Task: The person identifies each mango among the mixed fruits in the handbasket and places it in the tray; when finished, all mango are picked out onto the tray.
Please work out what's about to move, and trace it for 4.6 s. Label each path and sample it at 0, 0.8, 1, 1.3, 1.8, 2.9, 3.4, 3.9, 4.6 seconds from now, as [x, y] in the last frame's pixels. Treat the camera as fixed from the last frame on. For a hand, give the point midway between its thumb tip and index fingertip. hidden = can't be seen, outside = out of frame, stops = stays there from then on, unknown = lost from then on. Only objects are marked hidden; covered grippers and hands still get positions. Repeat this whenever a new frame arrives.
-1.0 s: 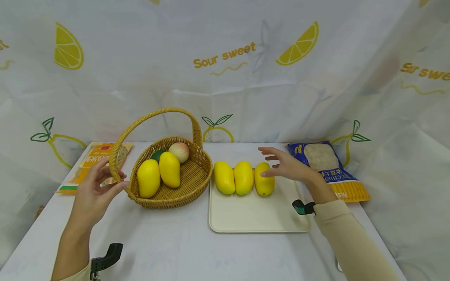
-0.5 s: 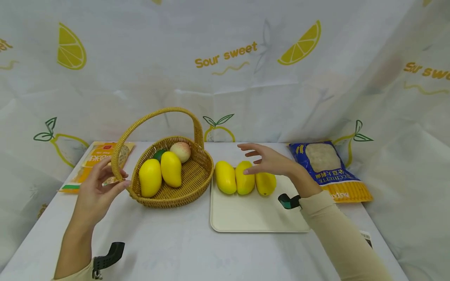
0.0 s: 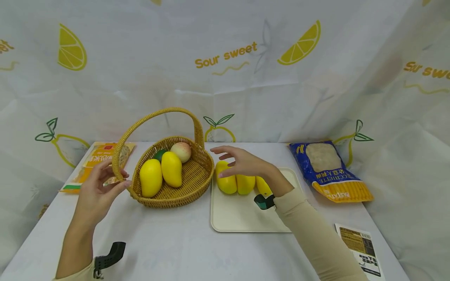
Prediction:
yellow mango: [172, 169] [172, 169] [172, 169] [172, 169] [171, 169] [173, 172] [175, 171] [178, 167] [193, 154]
right hand: [219, 163] [187, 158] [180, 155] [173, 154] [166, 160] [170, 168] [171, 168] [175, 162] [192, 149]

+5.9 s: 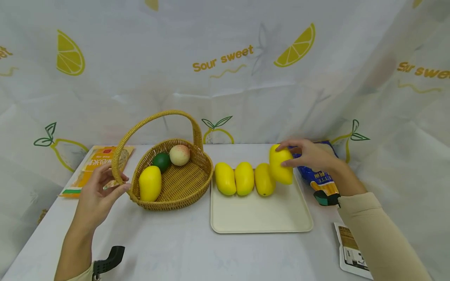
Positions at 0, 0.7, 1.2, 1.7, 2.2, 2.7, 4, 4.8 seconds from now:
yellow mango: [281, 164] [287, 180] stops
right hand: [285, 158] [288, 173] [287, 173] [285, 175] [285, 175] [285, 171] [230, 161] [183, 168]

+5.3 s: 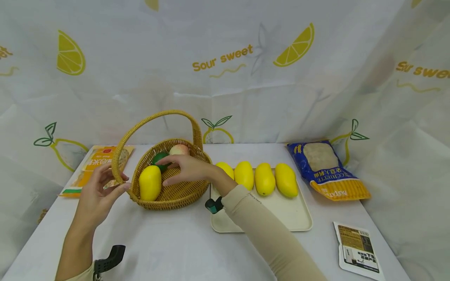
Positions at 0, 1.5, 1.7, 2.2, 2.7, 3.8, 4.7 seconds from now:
yellow mango: [150, 183] [150, 184] [150, 184] [151, 184] [153, 184] [162, 173] [204, 159]
right hand: [163, 174] [147, 176] [149, 177] [150, 179] [152, 180] [159, 164] [203, 146]

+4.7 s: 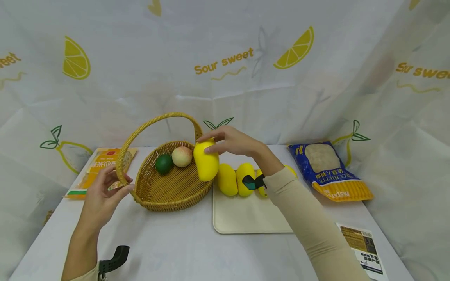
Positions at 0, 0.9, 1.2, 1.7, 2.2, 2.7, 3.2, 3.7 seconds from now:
yellow mango: [206, 160] [242, 189] [243, 203] [243, 211] stops
right hand: [205, 147] [245, 180] [246, 194] [245, 202] [244, 202] [245, 202] [246, 202] [251, 197]

